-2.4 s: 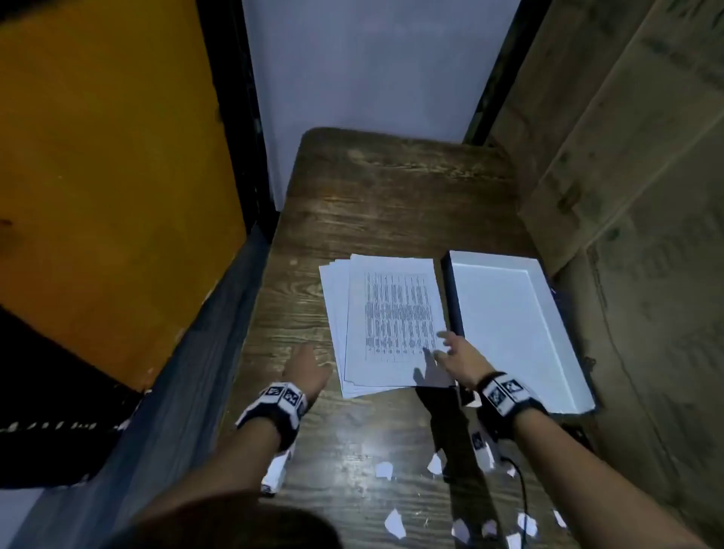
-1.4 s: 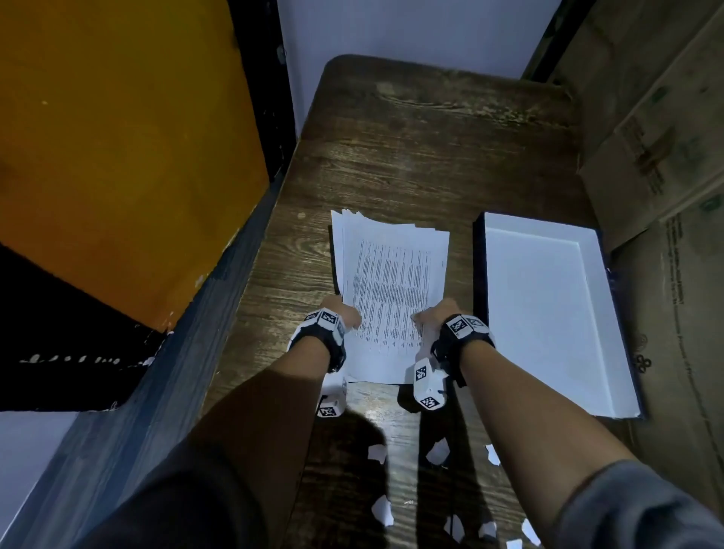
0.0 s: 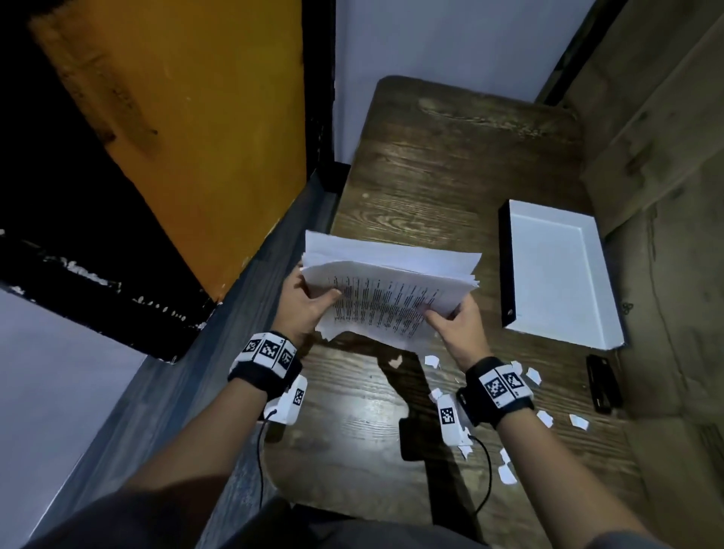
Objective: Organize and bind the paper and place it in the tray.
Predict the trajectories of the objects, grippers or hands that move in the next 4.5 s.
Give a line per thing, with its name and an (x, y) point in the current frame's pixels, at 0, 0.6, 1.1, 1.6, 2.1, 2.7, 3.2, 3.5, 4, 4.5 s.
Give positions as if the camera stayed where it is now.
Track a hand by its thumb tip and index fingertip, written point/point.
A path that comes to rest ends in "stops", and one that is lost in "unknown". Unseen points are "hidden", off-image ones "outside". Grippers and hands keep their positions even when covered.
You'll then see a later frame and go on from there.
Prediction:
stack of printed paper: (387, 292) (381, 266) (380, 291) (378, 294) (371, 309) (382, 295) (358, 307) (356, 315) (353, 280) (387, 281)
left hand: (337, 291)/(327, 268) (338, 251)/(315, 235) (329, 290)/(324, 256) (330, 299)/(326, 288) (331, 296)/(333, 244) (315, 295)/(313, 281) (300, 336)/(286, 330) (300, 337)/(287, 328) (335, 264)/(334, 245) (328, 268)/(320, 226)
right hand: (420, 309)/(432, 287) (417, 271)/(422, 256) (414, 301)/(421, 283) (405, 323)/(402, 306) (418, 289)/(398, 270) (449, 304)/(454, 291) (418, 340)/(418, 330) (410, 357)/(411, 346) (403, 298)/(424, 240) (419, 286)/(419, 272)

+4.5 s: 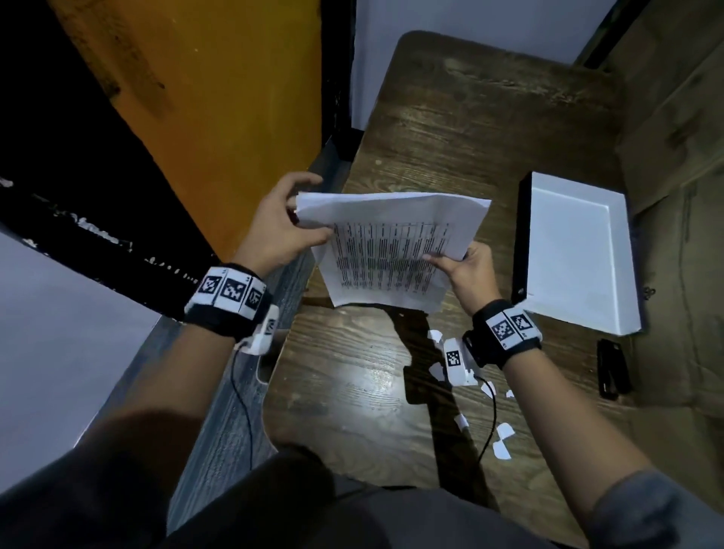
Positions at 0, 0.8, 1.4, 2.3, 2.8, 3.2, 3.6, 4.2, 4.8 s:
stack of printed paper: (389, 249) (395, 273) (386, 295) (377, 330) (380, 329) (371, 335) (366, 347) (367, 355) (375, 347)
black stapler: (612, 369) (612, 369) (612, 369) (606, 352) (508, 273) (435, 245) (434, 255) (431, 254) (463, 261)
left hand: (327, 232)/(321, 187) (358, 269)/(340, 248) (356, 282)/(351, 251) (358, 310)/(344, 285) (358, 310)/(360, 277) (352, 316)/(361, 271) (359, 323)/(367, 274) (353, 326)/(369, 284) (349, 329)/(358, 283)
right hand: (424, 256)/(425, 241) (437, 280)/(433, 267) (414, 328)/(418, 308) (594, 357)/(624, 355) (484, 264)/(495, 263) (429, 230)/(447, 229) (429, 238)/(445, 245) (423, 228)/(429, 238) (444, 253)/(473, 248)

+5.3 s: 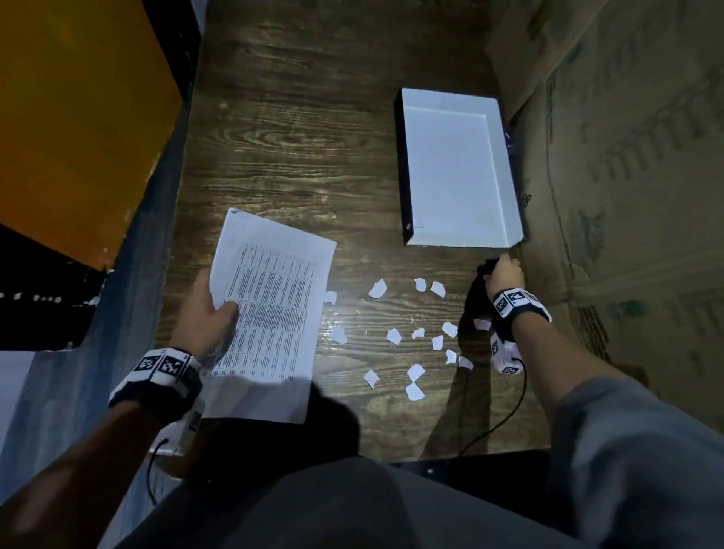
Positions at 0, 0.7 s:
stack of printed paper: (268, 314) (290, 251)
black stapler: (490, 272) (502, 284)
left hand: (231, 305)/(225, 272) (252, 252)/(245, 209)
right hand: (489, 279)/(502, 267) (354, 302)/(364, 253)

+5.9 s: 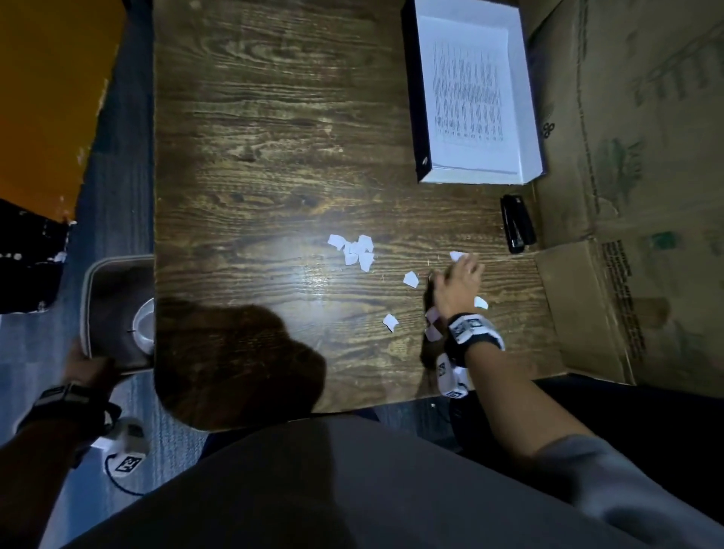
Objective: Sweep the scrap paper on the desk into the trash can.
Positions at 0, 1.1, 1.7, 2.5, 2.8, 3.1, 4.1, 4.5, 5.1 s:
small gray trash can: (122, 314) (120, 310) (124, 307) stops
white paper scraps: (396, 272) (371, 267) (356, 265) (308, 267) (312, 271) (298, 263) (242, 273) (210, 274) (203, 274)
left hand: (128, 354)/(115, 345) (112, 359)/(113, 337) (109, 362)/(109, 337) (115, 350)/(111, 330) unknown
right hand: (438, 273)/(467, 262) (407, 331)/(441, 324) (381, 250)/(408, 232) (291, 286)/(318, 257) (357, 311)/(391, 294) (276, 298)/(313, 271) (298, 294)/(329, 269) (218, 318)/(232, 282) (211, 273)/(210, 305)

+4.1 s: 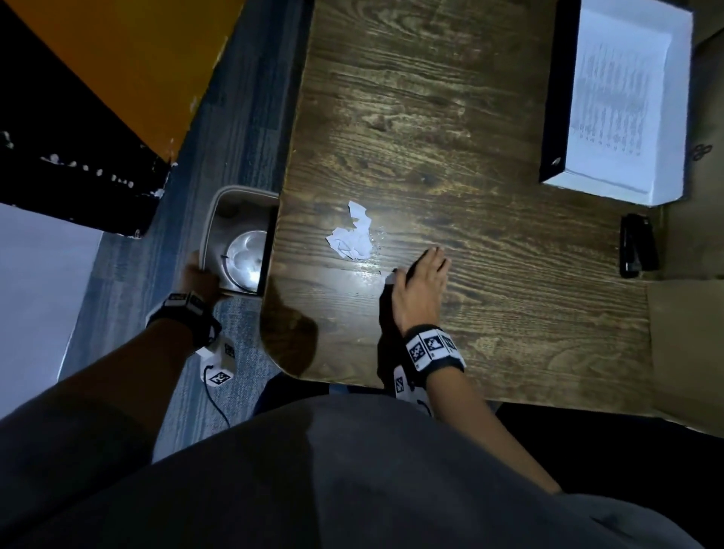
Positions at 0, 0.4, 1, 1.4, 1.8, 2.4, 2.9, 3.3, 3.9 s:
small gray trash can: (240, 241) (240, 242) (239, 245) (240, 237) (236, 235) (240, 229) (236, 226) (237, 228) (243, 195)
white paper scraps: (353, 237) (331, 231) (325, 229) (329, 220) (308, 222) (264, 224) (225, 244) (233, 239) (229, 220)
left hand: (207, 279)/(216, 260) (205, 284)/(216, 262) (207, 279)/(212, 259) (197, 275)/(205, 250) (196, 276)/(209, 250) (201, 275)/(206, 241) (198, 277)/(204, 249) (198, 270)/(207, 246) (203, 239)/(204, 205)
right hand: (403, 269)/(436, 251) (331, 274)/(347, 243) (333, 230)/(324, 260) (378, 228)/(404, 205) (326, 230)/(345, 201) (258, 245)/(287, 213) (243, 253)/(227, 252) (281, 207)/(281, 186) (242, 217)/(242, 219)

